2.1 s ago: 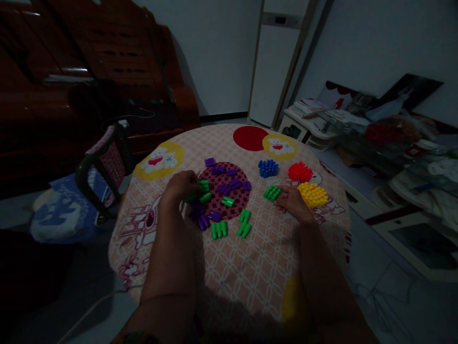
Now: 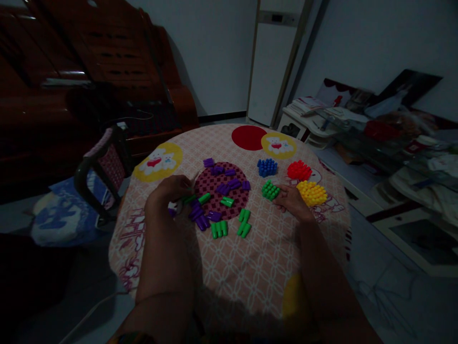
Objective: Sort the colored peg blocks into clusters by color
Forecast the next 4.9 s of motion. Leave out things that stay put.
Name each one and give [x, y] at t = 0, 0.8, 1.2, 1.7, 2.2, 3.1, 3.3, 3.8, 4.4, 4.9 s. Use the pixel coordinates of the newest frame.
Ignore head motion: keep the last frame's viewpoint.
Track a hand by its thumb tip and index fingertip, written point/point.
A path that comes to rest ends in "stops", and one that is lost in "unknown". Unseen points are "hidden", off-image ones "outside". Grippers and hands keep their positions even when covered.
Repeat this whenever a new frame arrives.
green peg block: [188, 200] [268, 181] [284, 181] [280, 184] [277, 185] hidden hidden hidden hidden hidden
left hand: [191, 195]/[190, 189] [265, 180]/[263, 177] [273, 185]/[270, 183] [260, 188]/[266, 180] [261, 192]/[270, 180] [228, 202]/[233, 197] [225, 204]/[233, 198] [229, 204]/[233, 198] stops
right hand: [274, 202]/[271, 191] [282, 185]/[278, 182] [285, 179]/[286, 179] [281, 187]/[277, 180] [280, 184]/[273, 180] [291, 182]/[287, 176] [290, 183]/[285, 178] [282, 188]/[278, 179] [283, 185]/[277, 179] [287, 181]/[282, 177]

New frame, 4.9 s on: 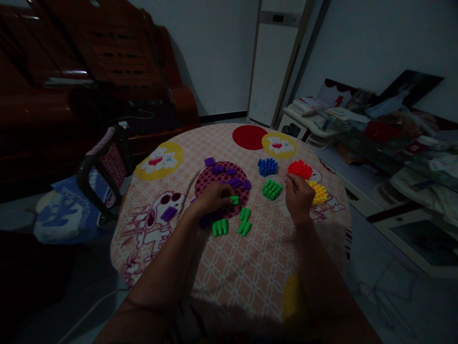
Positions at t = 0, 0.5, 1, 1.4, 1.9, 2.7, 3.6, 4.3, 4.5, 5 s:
green peg block: [234, 200] [246, 201] [258, 199] [287, 179] [279, 179] hidden hidden hidden hidden hidden
green peg block: [220, 226] [220, 226] [220, 226] [220, 226] [220, 226] [219, 229] [235, 193] [251, 205] [260, 198] [286, 194]
left hand: [232, 201]/[234, 199] [245, 200]/[243, 195] [251, 198]/[250, 195] [237, 186]/[237, 186] [234, 184]/[233, 185] [228, 226]/[234, 217] [241, 194]/[243, 190] [254, 193]/[258, 193] [250, 189]/[255, 189] [240, 191]/[242, 190]
right hand: [287, 180]/[282, 176] [251, 200]/[248, 200] [260, 202]/[259, 200] [288, 180]/[288, 178] [279, 178]/[278, 179] [286, 178]/[282, 178] [263, 190]/[259, 189] [253, 198]/[256, 199] [264, 193]/[266, 194] [293, 188]/[289, 193]

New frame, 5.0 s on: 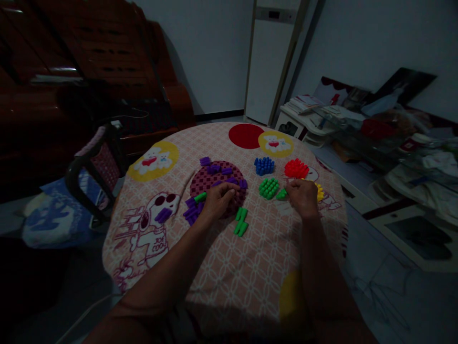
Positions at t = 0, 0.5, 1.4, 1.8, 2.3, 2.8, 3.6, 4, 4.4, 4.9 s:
green peg block: [241, 214] [241, 214] [243, 213] [244, 207] [247, 195] [284, 182] hidden hidden hidden hidden
green peg block: [200, 197] [200, 197] [200, 197] [200, 197] [200, 197] [200, 197] [200, 197] [213, 196] [224, 195] [249, 204]
purple peg block: hidden hidden hidden hidden hidden hidden hidden hidden [223, 207] [241, 211]
left hand: [236, 191]/[238, 190] [236, 192]/[239, 192] [247, 212]/[244, 209] [246, 202]/[243, 199] [245, 195]/[243, 194] [245, 197]/[243, 195] [247, 210]/[247, 208] [209, 192]/[209, 188] [228, 192]/[228, 186] [250, 207]/[250, 191]
right hand: [289, 188]/[286, 192] [284, 184]/[281, 188] [286, 180]/[283, 184] [257, 194]/[256, 196] [254, 193]/[251, 190] [286, 182]/[282, 179] [290, 178]/[284, 174] [289, 179]/[285, 174] [270, 186]/[267, 182] [250, 199]/[248, 199]

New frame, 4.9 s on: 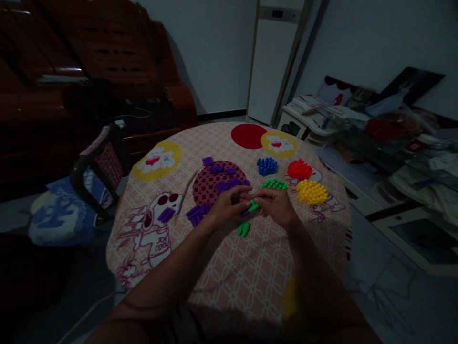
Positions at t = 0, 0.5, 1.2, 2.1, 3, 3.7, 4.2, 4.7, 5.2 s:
green peg block: [253, 205] [254, 203] [286, 192] hidden hidden hidden hidden hidden hidden
green peg block: [243, 229] [243, 229] [243, 229] [243, 229] [247, 237] [262, 233] [283, 201] [281, 198] hidden
purple peg block: [244, 212] [244, 209] [243, 205] [247, 202] [232, 192] [232, 191] [234, 193] [236, 195] hidden
left hand: [253, 207]/[253, 191] [254, 209]/[250, 204] [249, 198]/[244, 200] [249, 199]/[249, 195] [235, 188]/[234, 186] [234, 188]/[232, 187] [235, 189]/[235, 188] [237, 191]/[237, 190] [245, 206]/[253, 199]
right hand: [253, 200]/[251, 200] [255, 199]/[254, 198] [292, 189]/[289, 192] [257, 198]/[254, 200] [247, 241]/[249, 235] [257, 227]/[261, 233] [289, 196]/[288, 203] [289, 191]/[286, 195] [247, 210]/[243, 205]

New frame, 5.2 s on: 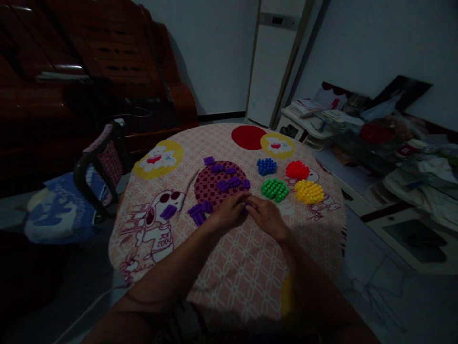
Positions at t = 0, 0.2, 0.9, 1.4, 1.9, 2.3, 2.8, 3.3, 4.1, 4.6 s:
purple peg block: [234, 183] [234, 183] [248, 188] [283, 209] [289, 209] [292, 210] [293, 209] [288, 210] stops
purple peg block: [223, 185] [223, 185] [223, 185] [223, 185] [223, 185] [223, 185] [223, 185] [223, 185] [231, 185] [261, 209]
left hand: [246, 205]/[253, 198] [241, 198]/[247, 191] [247, 196]/[251, 186] [266, 216]/[269, 208] [247, 199]/[252, 195] [247, 201]/[253, 195] [282, 238]/[289, 235] [240, 196]/[244, 193] [234, 192]/[237, 178] [262, 217]/[270, 209]
right hand: [247, 208]/[243, 204] [246, 208]/[243, 201] [260, 201]/[258, 190] [280, 211]/[279, 205] [284, 211]/[285, 205] [285, 209]/[289, 200] [288, 208]/[288, 201] [290, 207]/[288, 202] [299, 205]/[288, 203] [298, 205]/[288, 203]

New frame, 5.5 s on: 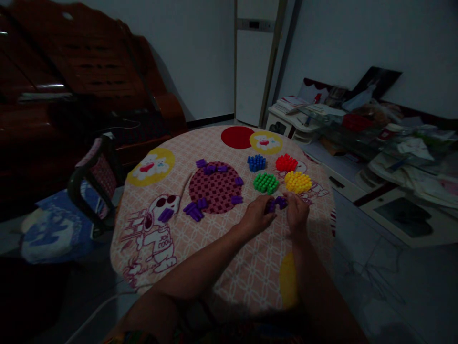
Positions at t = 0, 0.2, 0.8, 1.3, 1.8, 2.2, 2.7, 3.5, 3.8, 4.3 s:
purple peg block: [237, 200] [237, 200] [237, 200] [238, 198] [268, 198] [274, 200] stops
purple peg block: [201, 163] [201, 163] [201, 163] [201, 163] [201, 163] [201, 163] [201, 163] [200, 159] [205, 163] [214, 171]
left hand: [275, 217]/[274, 200] [278, 218]/[275, 202] [281, 216]/[278, 192] [236, 202]/[239, 197] [269, 205]/[272, 200] [272, 206]/[277, 200] [274, 206]/[277, 198] [202, 157]/[202, 153] [208, 168]/[209, 164] [219, 175]/[222, 170]

